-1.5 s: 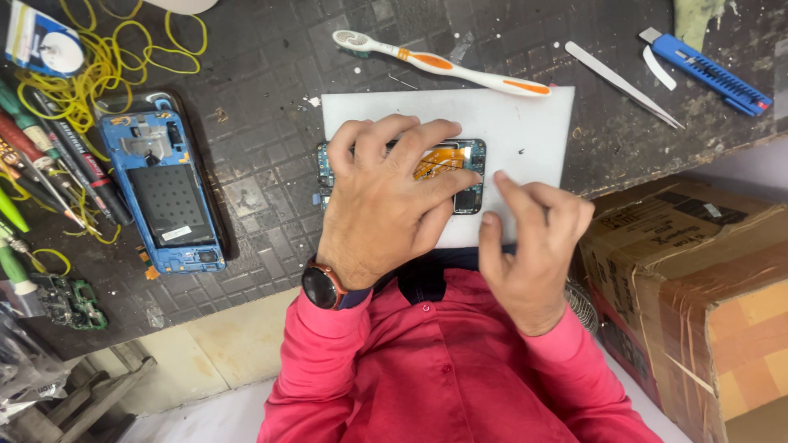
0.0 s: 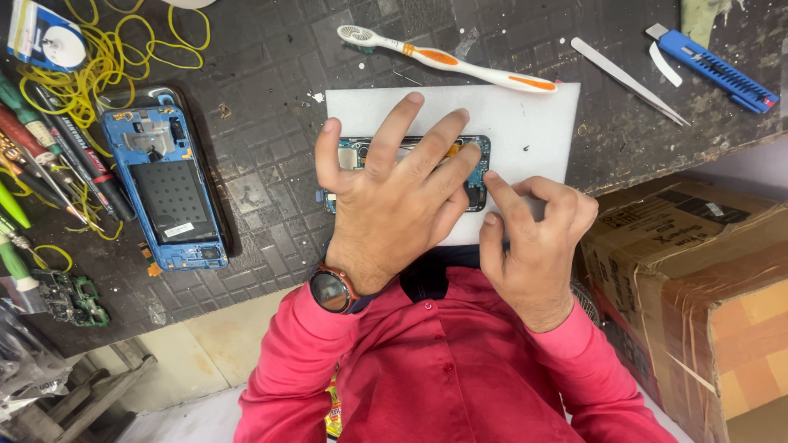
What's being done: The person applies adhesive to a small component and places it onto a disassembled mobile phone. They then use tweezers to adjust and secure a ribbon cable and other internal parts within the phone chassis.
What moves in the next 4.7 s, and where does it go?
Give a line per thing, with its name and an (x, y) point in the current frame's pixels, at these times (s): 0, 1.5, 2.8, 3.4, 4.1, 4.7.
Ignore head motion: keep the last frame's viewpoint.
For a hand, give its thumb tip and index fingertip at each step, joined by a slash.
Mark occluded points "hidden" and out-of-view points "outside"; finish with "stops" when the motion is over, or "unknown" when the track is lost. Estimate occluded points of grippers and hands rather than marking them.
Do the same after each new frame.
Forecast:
left hand: (448, 172)/(458, 154) (449, 174)/(450, 149) (430, 175)/(443, 157) (404, 171)/(423, 174) (429, 191)/(441, 158) (430, 215)/(385, 135)
right hand: (496, 217)/(488, 178) (494, 199)/(467, 151) (500, 201)/(516, 150) (518, 199)/(516, 157) (463, 219)/(535, 137) (468, 209)/(522, 141)

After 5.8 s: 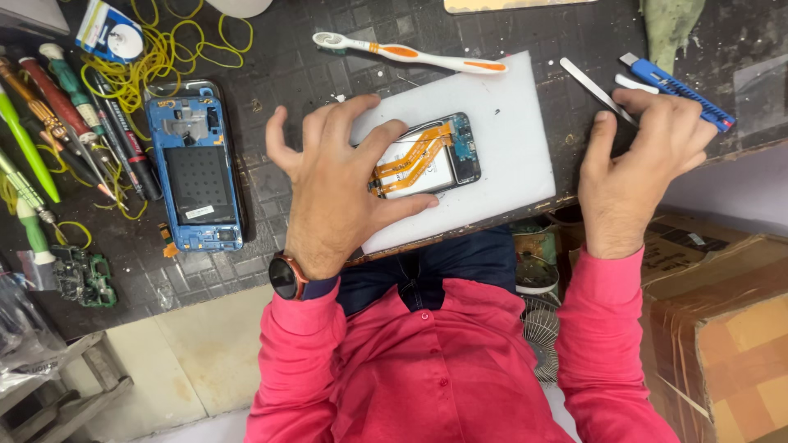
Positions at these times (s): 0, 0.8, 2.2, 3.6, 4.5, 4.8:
metal tweezers: (611, 103) (645, 135) (553, 168) (537, 183) stops
opened phone with orange ribbon cables: (403, 162) (416, 153) stops
white foam pad: (441, 155) (455, 143) stops
left hand: (434, 202)/(400, 127) (462, 135)/(450, 103) (461, 134)/(447, 107) (458, 120)/(447, 107) stops
right hand: (610, 125)/(620, 104) (600, 143)/(622, 134) (515, 168)/(539, 159) (505, 169)/(537, 169) stops

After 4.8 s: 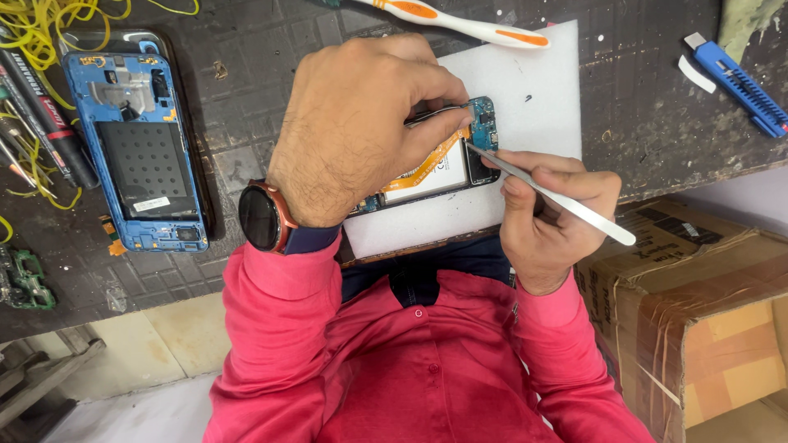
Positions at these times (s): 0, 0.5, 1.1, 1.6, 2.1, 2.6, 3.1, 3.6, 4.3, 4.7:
left hand: (465, 117)/(454, 98) (463, 115)/(451, 100) (461, 115)/(453, 96) (441, 181)/(421, 137) (440, 166)/(421, 144) (443, 156)/(423, 142) stops

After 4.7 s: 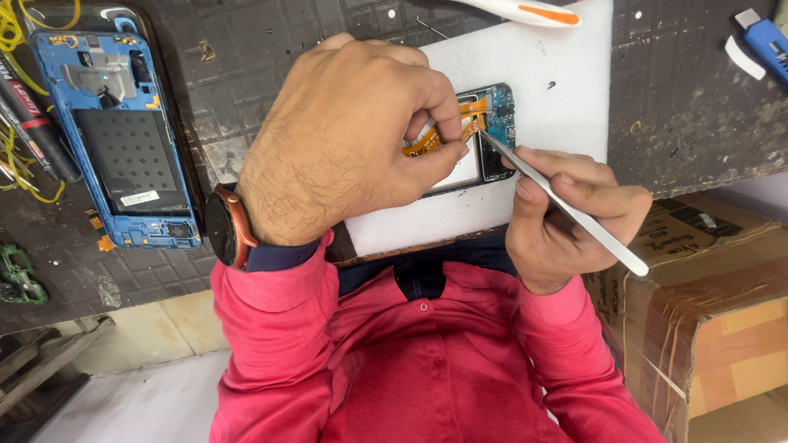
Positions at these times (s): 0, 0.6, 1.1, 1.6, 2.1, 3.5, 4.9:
metal tweezers: (564, 204) (565, 202) (562, 202) (537, 218) (542, 214) (540, 236) (661, 84)
left hand: (455, 143)/(434, 130) (455, 145)/(433, 131) (455, 145)/(434, 131) (455, 142)/(434, 132) (456, 139)/(434, 129) (456, 141)/(434, 128) (461, 127)/(450, 90)
right hand: (525, 174)/(577, 182) (524, 175)/(574, 185) (519, 174)/(570, 185) (501, 182)/(542, 197) (505, 176)/(551, 194) (509, 193)/(549, 214) (590, 81)/(639, 71)

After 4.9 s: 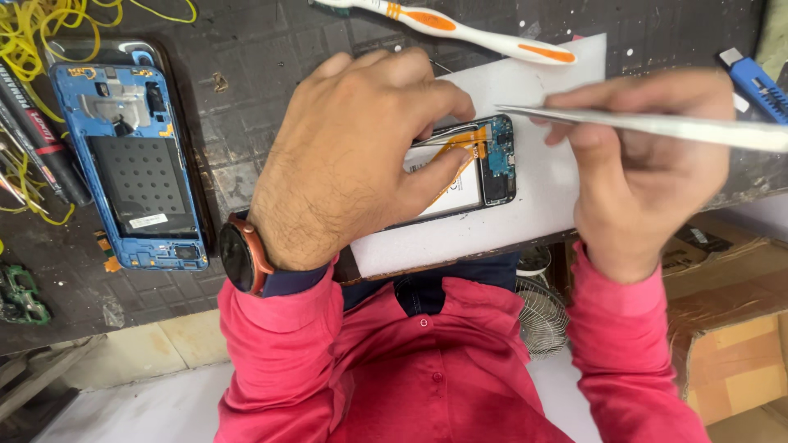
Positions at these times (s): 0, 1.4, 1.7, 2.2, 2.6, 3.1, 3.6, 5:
metal tweezers: (653, 124) (597, 107) (585, 105) (554, 93) (539, 97) (514, 99) (499, 95) (560, 76)
opened phone with orange ribbon cables: (424, 175) (423, 177) (421, 176) (417, 175) (413, 176) (410, 174) (407, 177) (401, 179)
left hand: (468, 157)/(459, 123) (440, 161)/(446, 135) (418, 142)/(419, 130) (402, 132)/(402, 129) (389, 140)/(395, 127) (366, 128)/(372, 115) (364, 144)/(370, 128) (354, 132)/(363, 118)
right hand: (588, 119)/(632, 111) (521, 118)/(572, 93) (511, 112)/(565, 98) (487, 107)/(534, 81) (475, 111)/(518, 86) (452, 114)/(491, 86) (435, 117)/(467, 86) (475, 101)/(529, 74)

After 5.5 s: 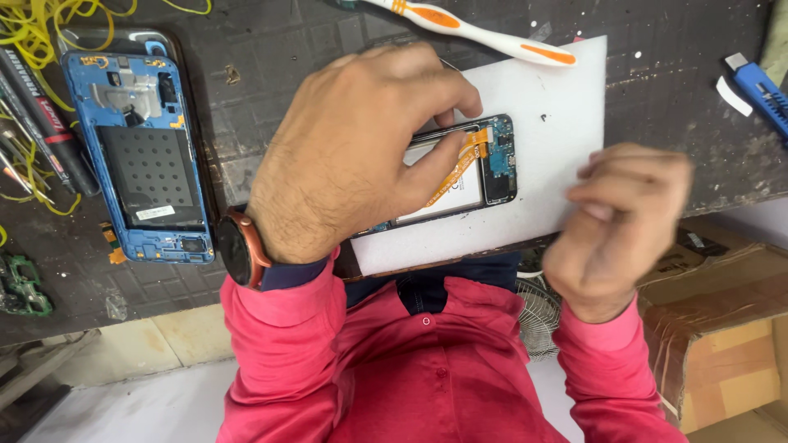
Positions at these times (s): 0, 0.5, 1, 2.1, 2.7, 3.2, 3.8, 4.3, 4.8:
metal tweezers: (551, 145) (539, 189) (551, 187) (628, 159) (612, 155) (610, 162) stops
left hand: (460, 142)/(464, 112) (472, 151)/(469, 116) (469, 167)/(462, 113) (480, 147)/(468, 117) (478, 140)/(460, 120) (478, 141)/(459, 120) (481, 138)/(461, 121) (479, 124)/(463, 115) (492, 132)/(462, 116)
right hand: (590, 187)/(582, 180) (532, 188)/(508, 151) (547, 190)/(537, 165) (559, 158)/(590, 145) (542, 143)/(572, 137) stops

